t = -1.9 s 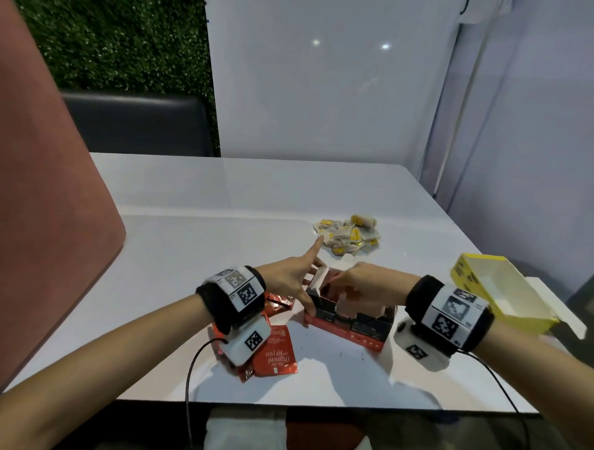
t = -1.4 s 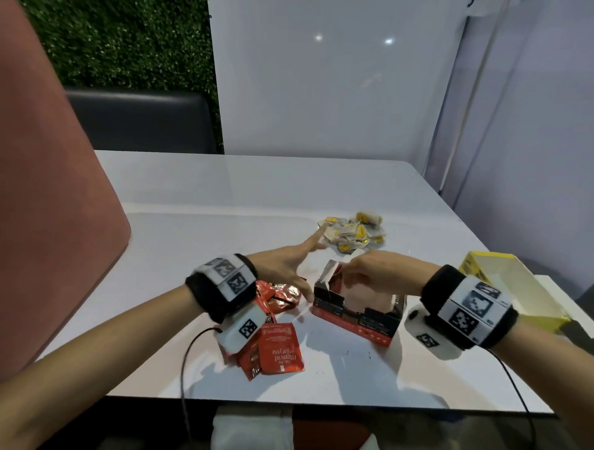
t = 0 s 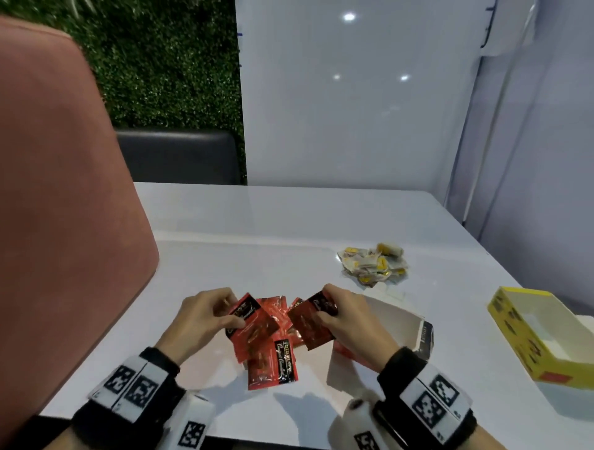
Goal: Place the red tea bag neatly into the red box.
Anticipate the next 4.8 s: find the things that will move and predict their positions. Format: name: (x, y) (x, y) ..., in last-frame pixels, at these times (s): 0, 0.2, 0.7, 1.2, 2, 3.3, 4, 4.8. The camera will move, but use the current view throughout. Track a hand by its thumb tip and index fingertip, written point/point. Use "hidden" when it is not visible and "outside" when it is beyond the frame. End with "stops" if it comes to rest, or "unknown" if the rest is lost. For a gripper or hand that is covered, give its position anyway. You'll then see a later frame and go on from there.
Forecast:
stack of red tea bags: (251, 328) (259, 303) (257, 308) (283, 345) (263, 328) (206, 330) (213, 347) (252, 347)
left hand: (244, 324)/(235, 319) (245, 302)/(239, 300) (241, 311)/(239, 303) (262, 323)/(252, 339) (260, 317)/(262, 307) (196, 281)/(227, 295) (213, 291)/(246, 318) (264, 311)/(290, 329)
right hand: (315, 307)/(320, 309) (307, 300)/(325, 304) (335, 306)/(327, 293) (302, 339)/(289, 334) (335, 307)/(339, 297) (280, 347)/(271, 326) (284, 331)/(266, 314) (282, 304)/(275, 287)

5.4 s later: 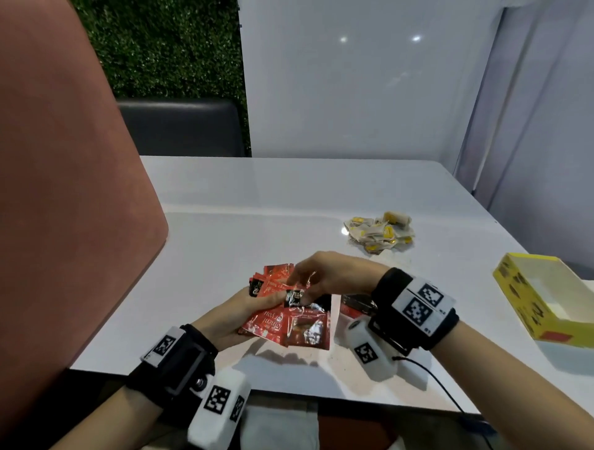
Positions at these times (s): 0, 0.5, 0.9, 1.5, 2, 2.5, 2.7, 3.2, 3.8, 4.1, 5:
red and black tea box: (371, 306) (371, 306) (371, 306) (371, 306) (371, 306) (371, 306) (371, 306) (390, 310) (388, 309) (388, 312) (395, 297)
stack of red tea bags: (271, 314) (260, 308) (262, 299) (259, 300) (261, 304) (302, 279) (346, 253) (378, 292) (370, 287) hidden hidden
stack of red tea bags: hidden hidden hidden hidden hidden hidden (282, 275) (282, 275) (282, 275) (282, 275) (277, 296)
left hand: (293, 301)/(299, 293) (258, 257)/(287, 284) (266, 278)/(283, 273) (275, 279)/(287, 282) (281, 294)/(286, 285) (312, 306)/(309, 265) (360, 278)/(326, 216) (359, 305)/(352, 236) (360, 307)/(345, 238) (358, 309)/(366, 256) (283, 303)/(261, 273)
right hand: (300, 300)/(288, 282) (309, 251)/(312, 242) (292, 298)/(286, 288) (271, 270)/(256, 256) (264, 324)/(241, 280) (305, 285)/(286, 256) (357, 249)/(340, 242) (386, 286)/(360, 273) (386, 291)/(381, 291) (376, 292)/(356, 278) (298, 271)/(301, 262)

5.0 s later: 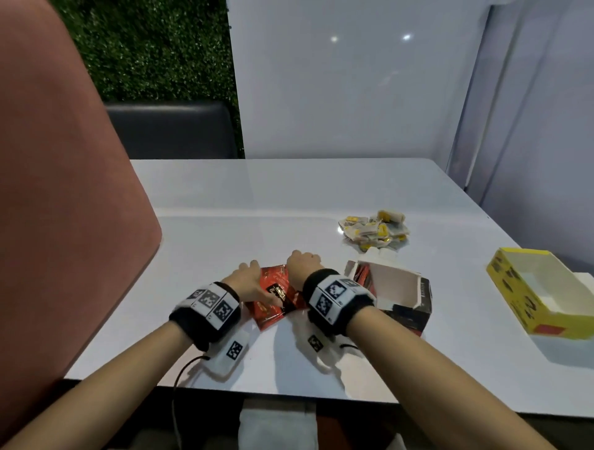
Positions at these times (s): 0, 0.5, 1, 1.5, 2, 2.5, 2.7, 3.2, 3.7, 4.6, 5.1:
stack of red tea bags: (273, 297) (256, 286) (250, 273) (252, 268) (262, 272) (229, 270) (227, 273) (216, 265) (222, 277) (263, 310) (254, 286)
red tea bag: hidden hidden hidden hidden hidden (294, 291) (291, 285) (312, 339) (312, 339) (309, 339) (315, 301)
left hand: (279, 304)/(257, 275) (258, 292)/(260, 278) (249, 280)/(257, 266) (250, 256)/(264, 259) (264, 260)/(275, 256) (228, 267)/(237, 257) (226, 267)/(237, 262) (220, 264)/(227, 256) (224, 275)/(234, 268) (265, 310)/(268, 303) (251, 295)/(250, 290)
right hand: (294, 272)/(297, 262) (309, 256)/(310, 250) (268, 248)/(274, 243) (271, 283)/(269, 275) (271, 252)/(277, 256) (297, 280)/(296, 262) (294, 273)/(292, 263) (263, 246)/(264, 237) (271, 300)/(274, 276) (313, 332)/(296, 305) (310, 288)/(311, 290)

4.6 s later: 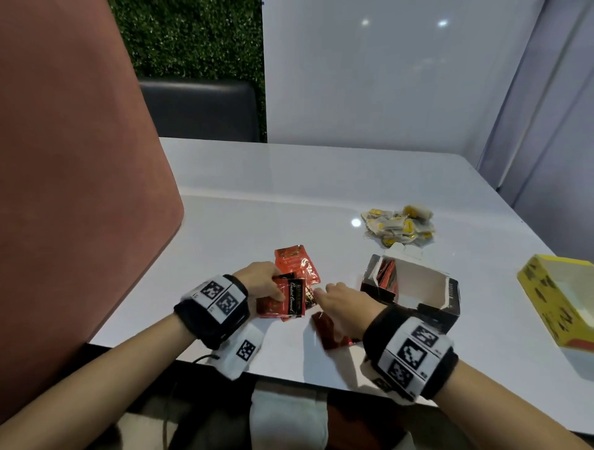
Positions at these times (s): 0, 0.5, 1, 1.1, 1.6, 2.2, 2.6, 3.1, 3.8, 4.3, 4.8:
red and black tea box: (410, 291) (410, 291) (410, 291) (410, 291) (410, 291) (410, 291) (410, 291) (410, 291) (410, 291) (445, 298) (440, 297)
stack of red tea bags: (282, 296) (277, 271) (291, 263) (296, 263) (308, 254) (302, 259) (299, 263) (298, 272) (385, 241) (438, 290) (418, 290)
red tea bag: (330, 330) (342, 293) (356, 252) (353, 242) hidden hidden hidden hidden hidden hidden hidden
left hand: (284, 297)/(286, 290) (272, 281)/(271, 275) (286, 272)/(285, 268) (289, 274)/(291, 270) (294, 260)/(304, 257) (292, 244)/(313, 248) (309, 265)/(318, 251) (314, 277)/(323, 257) (374, 252)/(369, 231) (393, 307)/(379, 230) (391, 307)/(373, 235)
right hand: (331, 323)/(316, 294) (333, 279)/(335, 280) (352, 256)/(359, 225) (348, 251)/(351, 237) (330, 249)/(328, 241) (313, 252)/(318, 244) (313, 261)/(309, 248) (305, 295)/(281, 245) (391, 241)/(384, 222) (447, 277)/(413, 265) (433, 273)/(427, 267)

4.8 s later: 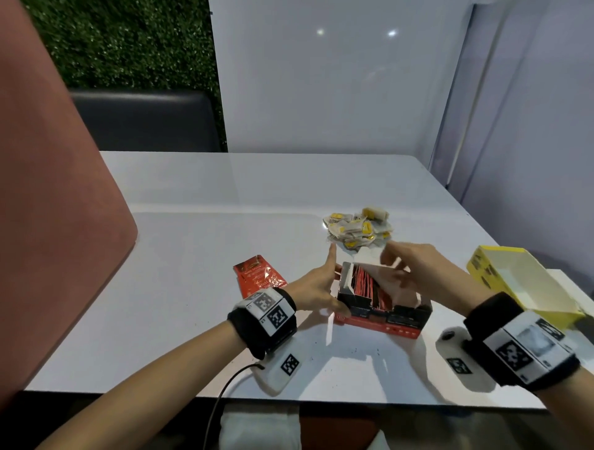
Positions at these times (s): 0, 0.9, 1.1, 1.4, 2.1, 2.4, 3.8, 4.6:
stack of red tea bags: (259, 276) (263, 283) (267, 276) (260, 252) (179, 246) (175, 257) (246, 292) (251, 312)
left hand: (352, 310)/(331, 240) (256, 287)/(274, 249) (251, 304)/(274, 269) (260, 256)/(262, 256) (187, 239)/(188, 231) (187, 250)/(186, 240) (270, 267)/(290, 277) (280, 292)/(291, 288)
right hand: (387, 273)/(382, 267) (334, 257)/(333, 247) (292, 259)/(289, 251) (283, 270)/(281, 257) (257, 278)/(265, 264) (260, 274)/(259, 264) (259, 266)/(246, 247) (259, 333)/(231, 271)

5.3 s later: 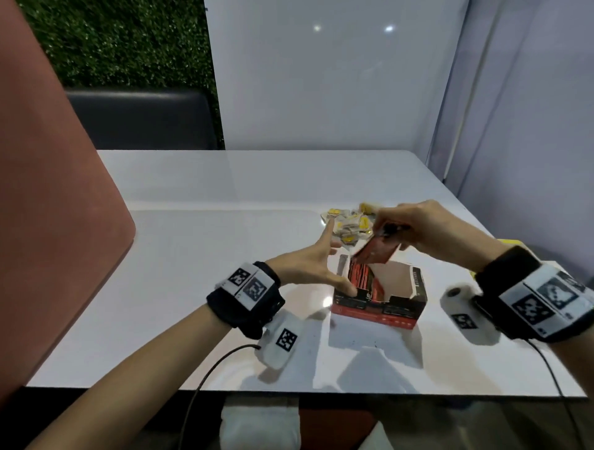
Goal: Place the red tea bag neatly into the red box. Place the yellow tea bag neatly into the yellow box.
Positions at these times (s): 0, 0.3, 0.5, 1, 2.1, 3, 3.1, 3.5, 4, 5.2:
red and black tea box: (379, 292) (380, 295) (375, 298) (357, 291) (305, 283) (303, 280) (295, 273) (249, 228) (253, 214) (249, 216)
stack of red tea bags: (379, 246) (389, 286) (379, 289) hidden hidden hidden hidden hidden hidden hidden
pile of yellow tea bags: (351, 225) (351, 225) (351, 225) (351, 225) (351, 225) (351, 225) (351, 225) (352, 223) (347, 232) (311, 323)
yellow tea box: (512, 251) (512, 251) (512, 251) (512, 251) (512, 251) (512, 251) (512, 251) (512, 251) (512, 251) (503, 274)
left hand: (356, 290)/(332, 220) (352, 301)/(333, 234) (349, 303)/(328, 241) (332, 302)/(326, 265) (285, 302)/(286, 260) (290, 287)/(300, 254) (281, 281)/(291, 249) (233, 234)/(241, 209) (248, 214)/(242, 184) (359, 313)/(386, 284)
right hand: (386, 238)/(372, 230) (390, 275)/(362, 269) (381, 286)/(360, 286) (397, 243)/(389, 236) (314, 276)/(297, 260) (323, 286)/(309, 274) (333, 273)/(321, 259) (342, 221)/(353, 188) (339, 254)/(331, 221) (502, 295)/(487, 277)

